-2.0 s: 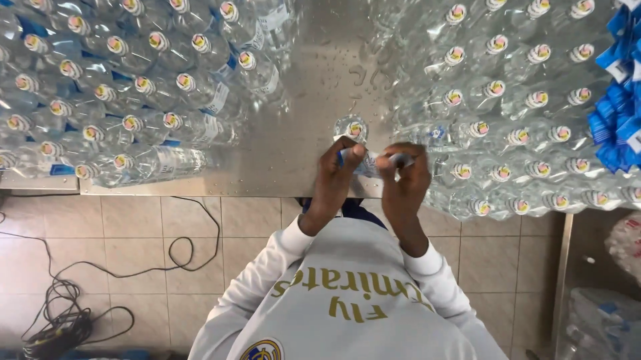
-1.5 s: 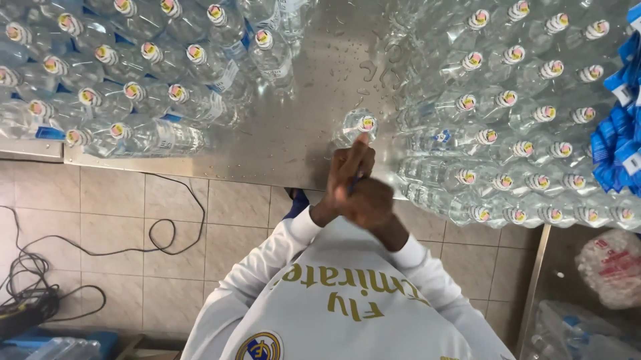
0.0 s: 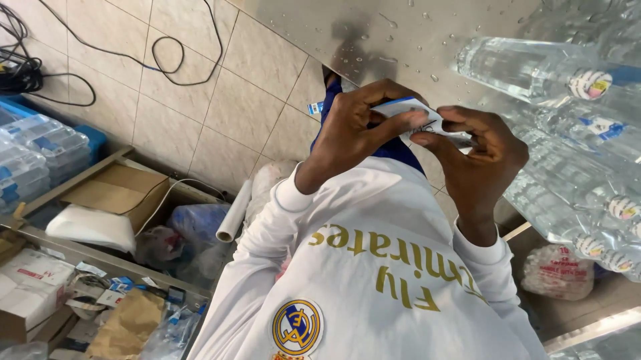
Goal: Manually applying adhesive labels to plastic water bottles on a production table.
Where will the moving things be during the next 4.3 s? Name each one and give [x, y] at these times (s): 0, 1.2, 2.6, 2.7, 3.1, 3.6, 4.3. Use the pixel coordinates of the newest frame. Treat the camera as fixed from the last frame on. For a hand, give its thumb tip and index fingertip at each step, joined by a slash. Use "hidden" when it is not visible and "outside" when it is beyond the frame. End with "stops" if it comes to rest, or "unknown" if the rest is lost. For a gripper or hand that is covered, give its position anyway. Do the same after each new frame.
blue and white sleeve label: [419, 118] [521, 193] [597, 85] [606, 83] [576, 80] [556, 83] [572, 70]
left hand: [421, 122]/[422, 102] [530, 175]/[550, 164] [580, 65]/[624, 59] [569, 71]/outside [557, 42]/[609, 22] [574, 36]/[592, 39] [539, 64]/[584, 29]
right hand: [419, 132]/[450, 111] [570, 197]/[546, 188] [616, 128]/[626, 113] [621, 109]/outside [605, 97]/[607, 91] [543, 126]/[554, 122] [571, 105]/[611, 55]

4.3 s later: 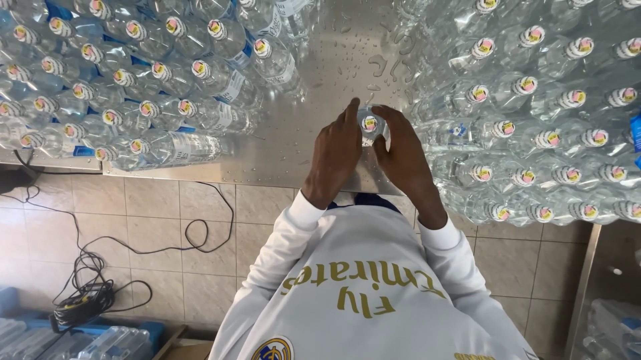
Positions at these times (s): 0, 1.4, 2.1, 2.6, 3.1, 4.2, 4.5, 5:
clear plastic water bottle: [370, 126] [367, 127] [363, 129] [361, 129] [342, 127] [253, 83] stops
blue and white sleeve label: [369, 122] [368, 125] [360, 135] [348, 136] [327, 134] hidden hidden hidden
left hand: [352, 128]/[359, 103] [349, 119]/[356, 106] [338, 123]/[345, 109] [341, 133]/[342, 129] [312, 133]/[311, 130] [337, 95]/[335, 80] outside [410, 48]/outside
right hand: [384, 137]/[375, 107] [387, 124]/[383, 105] [388, 128]/[384, 109] [390, 137]/[390, 113] [332, 150]/[355, 119] [391, 190]/[388, 177] [467, 231]/[458, 219] outside

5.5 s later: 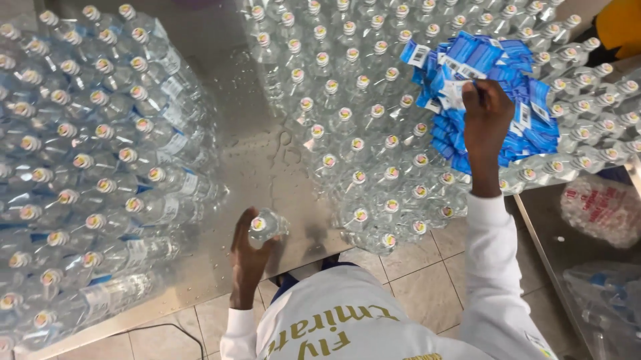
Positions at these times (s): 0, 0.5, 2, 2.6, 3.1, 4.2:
blue and white sleeve label: [456, 94] [277, 232] [257, 273] [276, 256] [270, 252] [283, 238]
left hand: [281, 236]/[255, 213] [270, 237]/[255, 207] [210, 240]/[241, 255] [220, 257]/[261, 231] [226, 253]/[247, 231] [268, 243]/[268, 234]
right hand: [468, 85]/[468, 86] [287, 212]/[289, 208] [245, 268]/[249, 238] [267, 238]/[276, 226] [260, 236]/[266, 230] [293, 233]/[295, 230]

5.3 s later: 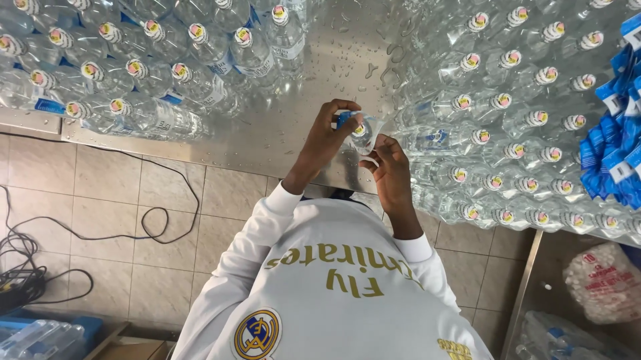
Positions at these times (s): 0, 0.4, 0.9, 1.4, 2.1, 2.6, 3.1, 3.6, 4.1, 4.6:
clear plastic water bottle: [362, 133] [362, 133] [357, 131] [356, 131] [353, 130] [354, 131] [352, 131] [309, 126] [228, 88] [230, 86]
blue and white sleeve label: [359, 130] [359, 130] [359, 126] [358, 127] [352, 131] [353, 133] [349, 134] [309, 131] [236, 98] hidden
left hand: [360, 115]/[358, 104] [346, 118]/[354, 107] [342, 130]/[355, 103] [337, 128]/[342, 104] [332, 137]/[336, 116] [330, 138]/[335, 117] [330, 142]/[332, 139] [286, 135]/[284, 134] [221, 126]/[216, 122] [230, 151]/[235, 145]
right hand: [380, 144]/[377, 142] [379, 123]/[378, 114] [355, 150]/[366, 149] [372, 131]/[373, 126] [367, 136]/[371, 115] [367, 141]/[371, 120] [375, 144]/[380, 121] [304, 147]/[325, 120] [248, 115]/[260, 91] unknown

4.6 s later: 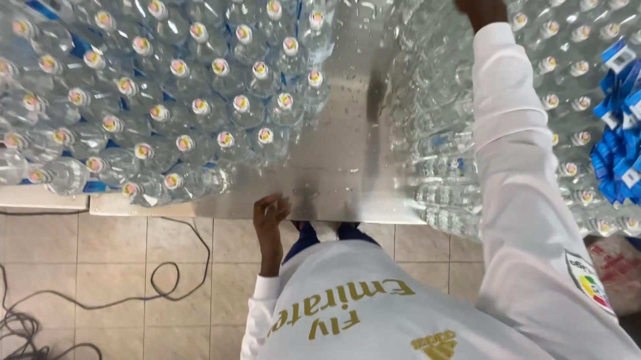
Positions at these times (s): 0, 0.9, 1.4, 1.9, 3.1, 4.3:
blue and white sleeve label: hidden hidden hidden outside [421, 200] [413, 195]
left hand: [272, 203]/[275, 197] [362, 190]/[366, 187] [370, 191]/[375, 187] [392, 191]/[392, 186] [407, 173]/[413, 203] [417, 196]/[401, 197]

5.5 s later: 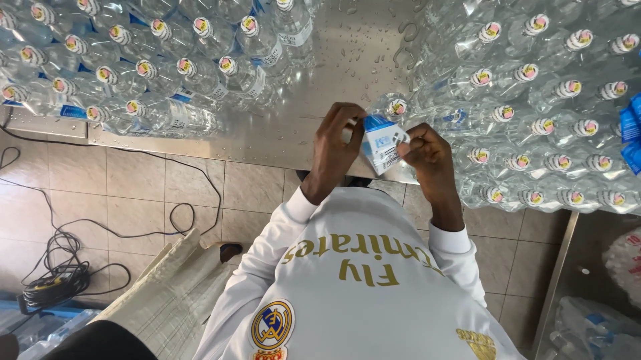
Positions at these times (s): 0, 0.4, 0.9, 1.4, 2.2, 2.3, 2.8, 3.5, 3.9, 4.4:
clear plastic water bottle: [389, 110] [389, 110] [389, 110] [389, 110] [389, 110] [389, 110] [357, 133] stops
blue and white sleeve label: [385, 143] [409, 148] [412, 131] [414, 105] [343, 124] [346, 126] [353, 131] [355, 125] [355, 131] [354, 132]
left hand: [363, 120]/[366, 114] [384, 132]/[380, 125] [382, 121]/[385, 112] [382, 130]/[378, 83] [345, 161]/[335, 105] [333, 150]/[328, 101] [343, 131]/[350, 105] [339, 128]/[342, 108] [337, 133]/[340, 108] [331, 131]/[339, 108]
right hand: [403, 145]/[405, 140] [425, 146]/[427, 142] [431, 135]/[429, 132] [415, 120]/[419, 115] [336, 157]/[348, 148] [336, 157]/[348, 145] [368, 127]/[372, 104] [368, 132]/[369, 107] [369, 138]/[372, 111] [374, 137]/[371, 113]

